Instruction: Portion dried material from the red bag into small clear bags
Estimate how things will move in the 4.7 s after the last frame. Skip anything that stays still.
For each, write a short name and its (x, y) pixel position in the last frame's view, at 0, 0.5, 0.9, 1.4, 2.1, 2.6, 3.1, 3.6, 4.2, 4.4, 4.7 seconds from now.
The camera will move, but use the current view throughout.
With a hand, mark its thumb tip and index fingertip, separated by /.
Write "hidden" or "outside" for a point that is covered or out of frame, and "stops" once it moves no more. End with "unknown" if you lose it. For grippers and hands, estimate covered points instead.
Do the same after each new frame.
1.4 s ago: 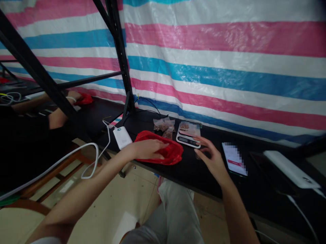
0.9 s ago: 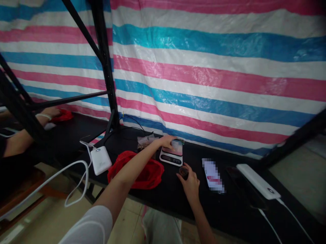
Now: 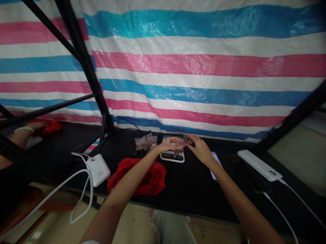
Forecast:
small clear plastic cup: (187, 140) (184, 134) (183, 134) (189, 152) (190, 152) (190, 152) hidden hidden (190, 153) stops
small clear zip bag: (177, 146) (177, 143) (177, 143) (176, 141) (172, 142) (172, 142) (172, 143) (172, 163) (166, 162) (164, 165) (163, 169)
left hand: (182, 149)/(185, 142) (183, 146)/(184, 140) (181, 145)/(183, 139) (180, 143)/(179, 130) (149, 208)/(164, 228) (167, 202)/(173, 209) (156, 200)/(161, 192) (141, 195)/(143, 186) (163, 158)/(163, 158) (160, 158)/(162, 159) (159, 158)/(160, 159)
right hand: (187, 143)/(185, 134) (188, 136)/(183, 134) (187, 135)/(181, 130) (188, 155)/(189, 149) (191, 152)/(193, 147) (189, 151)/(189, 147) (178, 138)/(178, 140) (174, 154)/(172, 157) (171, 156)/(170, 152) (170, 158)/(169, 157) (169, 159)/(168, 160)

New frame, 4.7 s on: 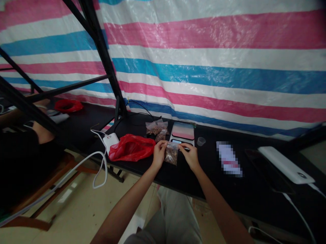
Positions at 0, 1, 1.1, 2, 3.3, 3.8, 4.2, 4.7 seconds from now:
left hand: (168, 142)/(169, 144) (173, 147)/(174, 148) (174, 148)/(175, 148) (170, 145)/(172, 146) (202, 213)/(198, 185) (193, 177)/(193, 159) (209, 199)/(215, 181) (204, 205)/(210, 183)
right hand: (179, 145)/(178, 146) (177, 148)/(176, 150) (177, 148)/(176, 149) (177, 146)/(175, 148) (194, 154)/(175, 152) (216, 163)/(211, 146) (185, 161)/(180, 153) (176, 172)/(170, 165)

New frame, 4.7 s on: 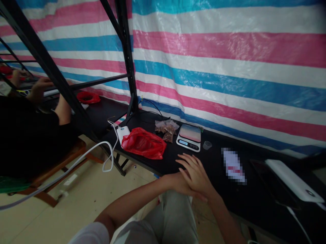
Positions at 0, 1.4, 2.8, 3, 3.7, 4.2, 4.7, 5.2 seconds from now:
red plastic bag: (144, 144) (144, 144) (144, 144) (144, 144) (144, 144) (144, 144) (151, 147) (159, 152)
small clear zip bag: hidden (189, 144) (195, 165) (197, 167) (193, 164) (171, 147) (170, 140) (174, 133)
left hand: (206, 201)/(213, 183) (184, 146)/(185, 149) (196, 172)/(194, 175) (199, 178)/(196, 177) (192, 157)/(187, 161) (164, 139)/(165, 149) (158, 159)/(157, 145) (160, 150)/(162, 143)
right hand: (181, 169)/(176, 161) (197, 142)/(194, 138) (195, 169)/(196, 174) (198, 170)/(196, 176) (199, 167)/(199, 175) (179, 151)/(173, 148) (175, 144)/(172, 142) (181, 139)/(178, 135)

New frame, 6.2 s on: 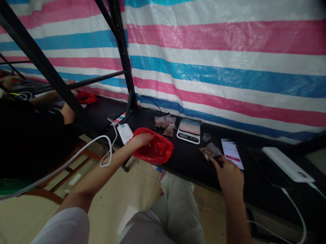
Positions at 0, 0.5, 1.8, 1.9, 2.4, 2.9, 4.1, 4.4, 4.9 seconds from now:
red plastic bag: (154, 147) (159, 143) (159, 138) (159, 137) (156, 138) (153, 140) stops
small clear zip bag: (210, 152) (210, 151) (210, 151) (210, 151) (207, 153) (200, 155) (149, 137) (151, 135) (149, 133)
right hand: (212, 156)/(216, 154) (167, 142)/(166, 140) (166, 144)/(161, 133) (179, 141)/(172, 135) (212, 154)/(201, 146) (205, 154)/(195, 149) (157, 131)/(155, 129) (158, 129)/(158, 129) (158, 129)/(157, 128)

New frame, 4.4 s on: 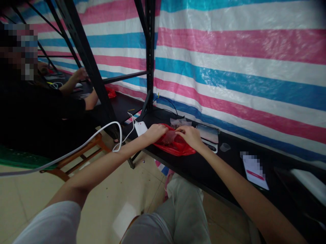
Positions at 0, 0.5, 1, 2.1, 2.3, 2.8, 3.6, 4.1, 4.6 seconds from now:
small clear zip bag: (170, 136) (170, 134) (169, 134) (175, 129) (178, 130) (182, 129) (227, 156) (220, 155) (220, 154)
left hand: (166, 132)/(167, 132) (167, 131)/(168, 130) (168, 137)/(167, 132) (169, 135)/(167, 135) (175, 135)/(175, 133) (175, 134)/(172, 135) (215, 156)/(215, 157) (209, 157)/(210, 160) (212, 158)/(210, 162)
right hand: (176, 132)/(176, 132) (177, 131)/(176, 131) (173, 129)/(171, 130) (180, 130)/(179, 131) (185, 129)/(184, 130) (183, 134)/(182, 136) (224, 160)/(221, 161) (221, 164)/(218, 164) (221, 164)/(219, 166)

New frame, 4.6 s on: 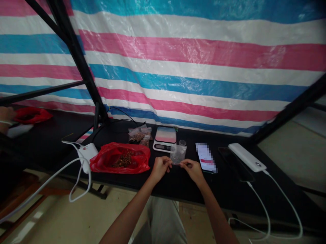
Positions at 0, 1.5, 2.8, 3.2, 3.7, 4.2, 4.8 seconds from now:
small clear zip bag: (178, 154) (180, 163) (178, 160) (178, 162) (193, 130) (184, 137) (184, 137)
left hand: (172, 161)/(172, 164) (175, 165)/(176, 168) (175, 164)/(175, 166) (172, 161)/(174, 166) (168, 154)/(170, 150) (166, 153)/(170, 158) (138, 141)/(139, 149)
right hand: (181, 163)/(180, 164) (177, 166)/(177, 167) (179, 163)/(178, 166) (182, 161)/(179, 164) (197, 138)/(195, 140) unknown

